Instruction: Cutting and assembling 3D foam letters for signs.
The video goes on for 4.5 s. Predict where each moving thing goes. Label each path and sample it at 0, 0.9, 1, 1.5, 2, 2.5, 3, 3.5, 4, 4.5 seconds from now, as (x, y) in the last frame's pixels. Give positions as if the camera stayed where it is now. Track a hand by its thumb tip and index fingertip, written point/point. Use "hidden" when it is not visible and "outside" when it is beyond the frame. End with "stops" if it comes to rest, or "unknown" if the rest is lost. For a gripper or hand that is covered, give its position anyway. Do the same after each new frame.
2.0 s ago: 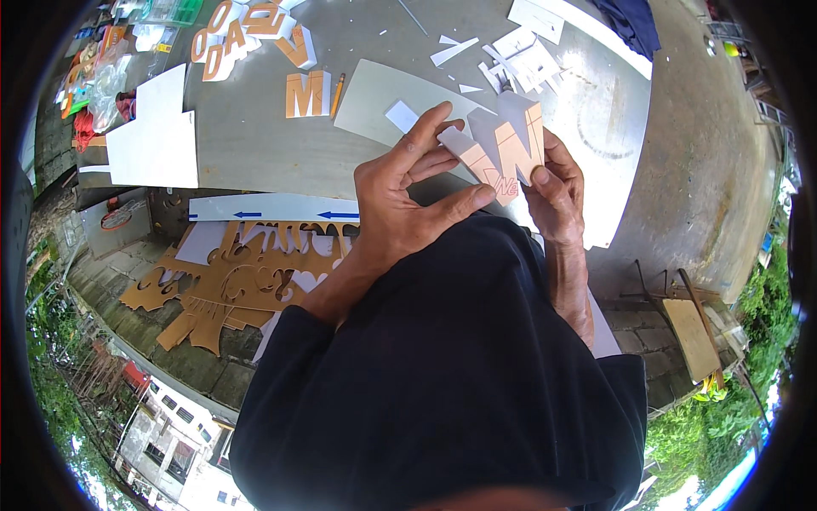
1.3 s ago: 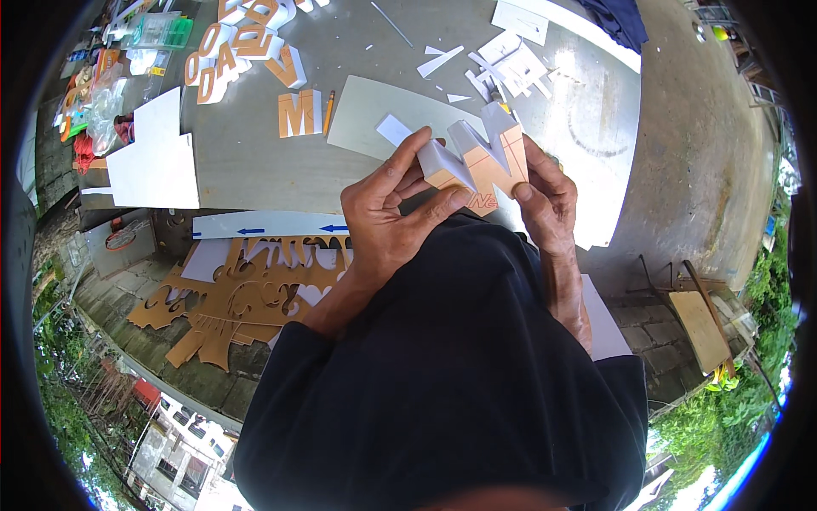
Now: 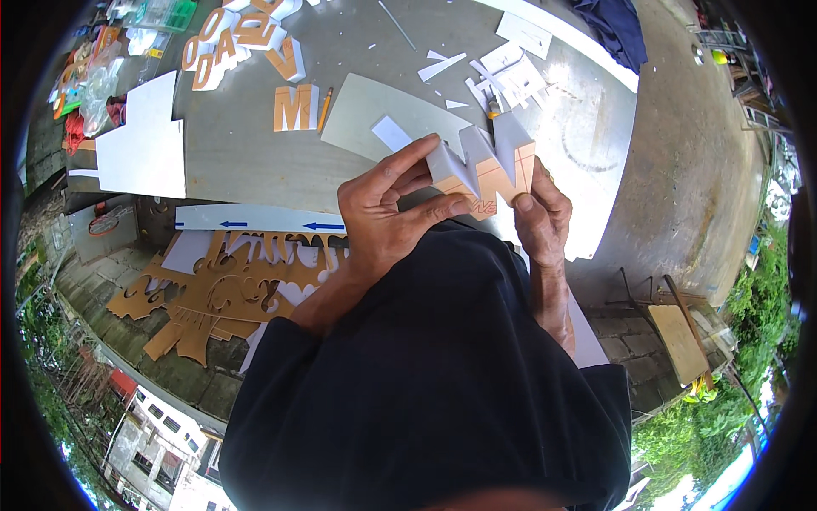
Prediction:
brown-faced 3D foam letter W: (486, 167) (474, 166) (473, 166) (482, 163) (485, 158) (457, 143) (448, 140) (451, 138) (453, 140) (457, 154)
left hand: (464, 199)/(435, 135) (453, 192)/(427, 133) (453, 189)/(427, 131) (462, 188)/(425, 122) (465, 179)/(433, 125) (433, 147)/(421, 128) (415, 133)/(419, 134) (406, 135)/(418, 137) (410, 138)/(422, 138) (425, 150)/(425, 147)
right hand: (515, 198)/(517, 146) (508, 194)/(505, 146) (508, 194)/(504, 144) (511, 191)/(506, 148) (524, 178)/(506, 146) (506, 160)/(485, 138) (500, 167)/(482, 142) (474, 180)/(488, 142) (479, 181)/(492, 145) (518, 165)/(492, 153)

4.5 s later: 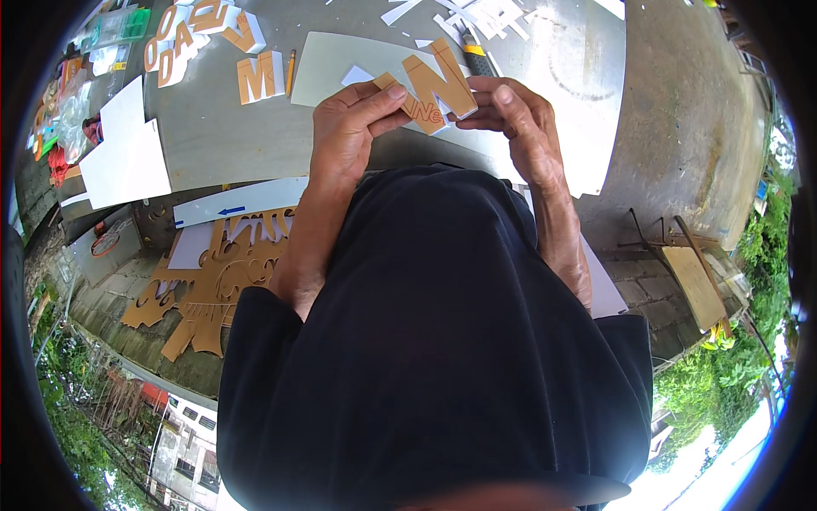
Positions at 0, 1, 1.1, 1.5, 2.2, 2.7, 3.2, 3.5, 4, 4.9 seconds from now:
brown-faced 3D foam letter W: (430, 88) (440, 85) (443, 86) (437, 95) (442, 94) (434, 95) (426, 91) (432, 97) (445, 133) (466, 163)
flat white foam letter W: hidden hidden hidden hidden hidden hidden hidden hidden (445, 101) (461, 126)
left hand: (395, 88)/(397, 88) (446, 127)/(430, 77) (442, 134)/(426, 74) (434, 139)/(423, 80) (434, 135)/(424, 86) (429, 119)/(418, 83) (420, 123)/(410, 84) (425, 137)/(410, 81) (435, 165)/(428, 94) (443, 166)/(449, 125)
right hand: (499, 88)/(471, 84) (471, 126)/(486, 70) (472, 133)/(487, 69) (465, 148)/(480, 80) (466, 138)/(472, 82) (461, 124)/(459, 87) (455, 126)/(454, 84) (460, 143)/(465, 81) (461, 160)/(470, 91) (478, 150)/(483, 115)

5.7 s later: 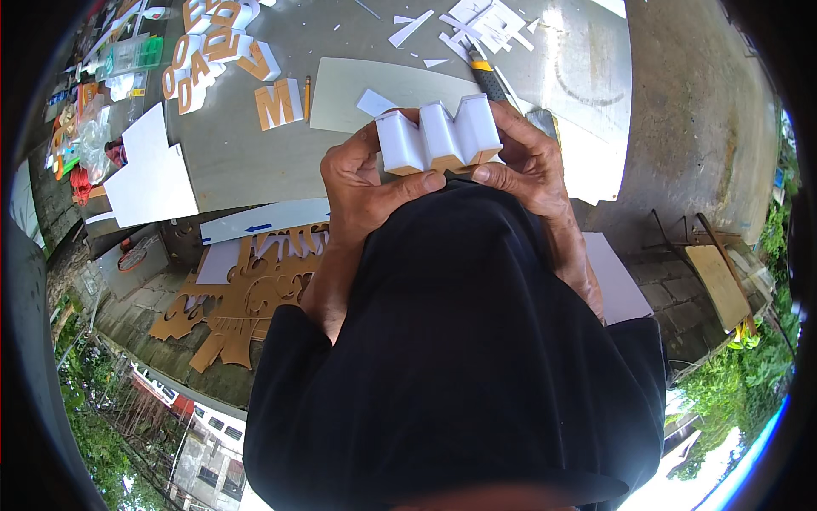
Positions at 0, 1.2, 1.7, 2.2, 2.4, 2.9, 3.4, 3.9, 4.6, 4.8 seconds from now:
brown-faced 3D foam letter W: (439, 138) (552, 79) (568, 82) stops
flat white foam letter W: hidden (409, 114) (339, 100) (355, 99) (357, 94) (367, 98) stops
white rectangular foam strip: (378, 105) (378, 105) (378, 105) (370, 125) (373, 124) (360, 104) (315, 77) (313, 67) (317, 62) (322, 61)
left hand: (441, 178)/(416, 120) (399, 121)/(398, 109) (337, 112)/(329, 99) (350, 106)/(336, 97) (354, 103)/(338, 96) (363, 107)/(342, 99) (377, 108)/(345, 74) (367, 110)/(347, 76) (367, 106)/(356, 79) (370, 109)/(359, 78)
right hand: (470, 176)/(467, 109) (570, 80)/(552, 93) (575, 81)/(592, 93) (415, 145)/(421, 119) (428, 149)/(437, 126) (439, 144)/(456, 125) (387, 133)/(395, 109) (386, 131)/(383, 110) stops

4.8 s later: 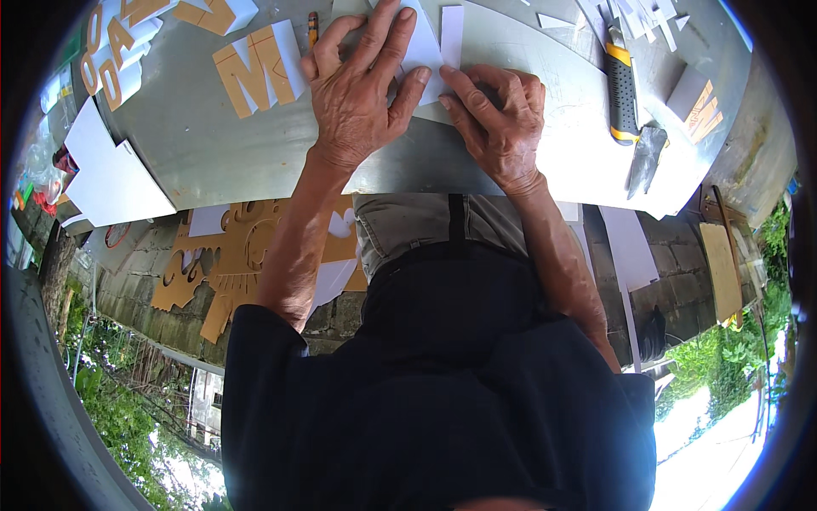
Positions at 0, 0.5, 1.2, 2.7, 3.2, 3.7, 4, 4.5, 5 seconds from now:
white rectangular foam strip: (414, 46) (423, 32) (419, 20) (416, 20) (412, 22) (446, 20) (450, 47) (377, 7) (360, 3)
black and yellow utility knife: (620, 87) (620, 87) (620, 87) (620, 87) (620, 87) (620, 87) (612, 77) (525, 73) (460, 55)

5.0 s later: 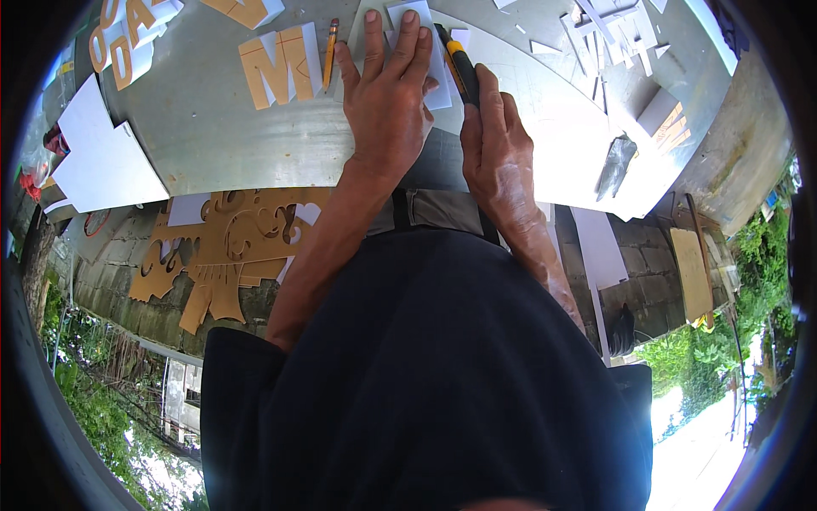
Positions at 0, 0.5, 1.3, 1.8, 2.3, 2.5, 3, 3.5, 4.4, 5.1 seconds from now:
black and yellow utility knife: (462, 72) (458, 74) (464, 93) (460, 72) (456, 80) (455, 80) (460, 72) (458, 74) (458, 88) (455, 105)
right hand: (466, 113)/(485, 68) (465, 129)/(479, 73) (469, 142)/(489, 88) (465, 122)/(481, 65) (457, 135)/(475, 73) (457, 136)/(474, 75) (471, 118)/(475, 66) (466, 122)/(474, 69) (466, 142)/(477, 81) (462, 168)/(474, 102)

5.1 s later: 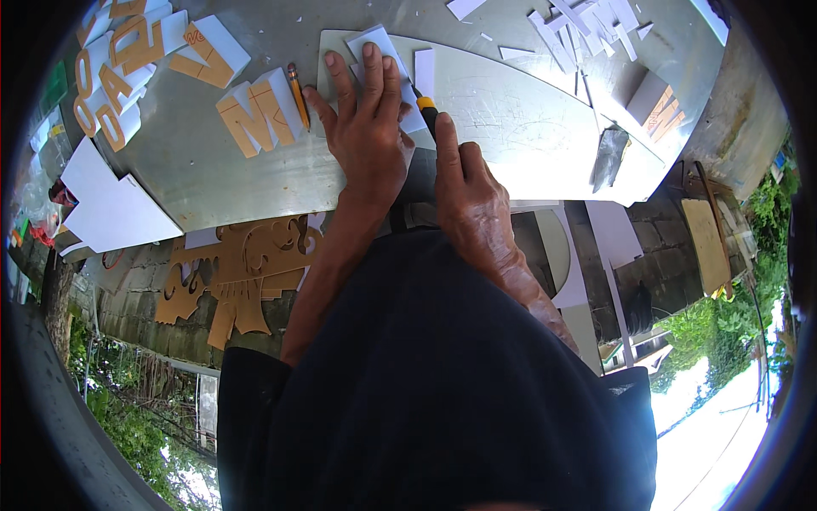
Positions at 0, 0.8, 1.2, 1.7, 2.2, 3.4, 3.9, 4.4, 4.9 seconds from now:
black and yellow utility knife: (433, 124) (431, 127) (431, 126) (440, 128) (442, 116) (433, 93) (434, 101) (441, 115) (441, 120)
right hand: (449, 181)/(450, 118) (447, 183)/(449, 123) (449, 182)/(451, 120) (456, 182)/(461, 120) (456, 160)/(463, 104) (450, 134)/(447, 84) (451, 143)/(447, 92) (454, 164)/(459, 106) (456, 171)/(457, 112)

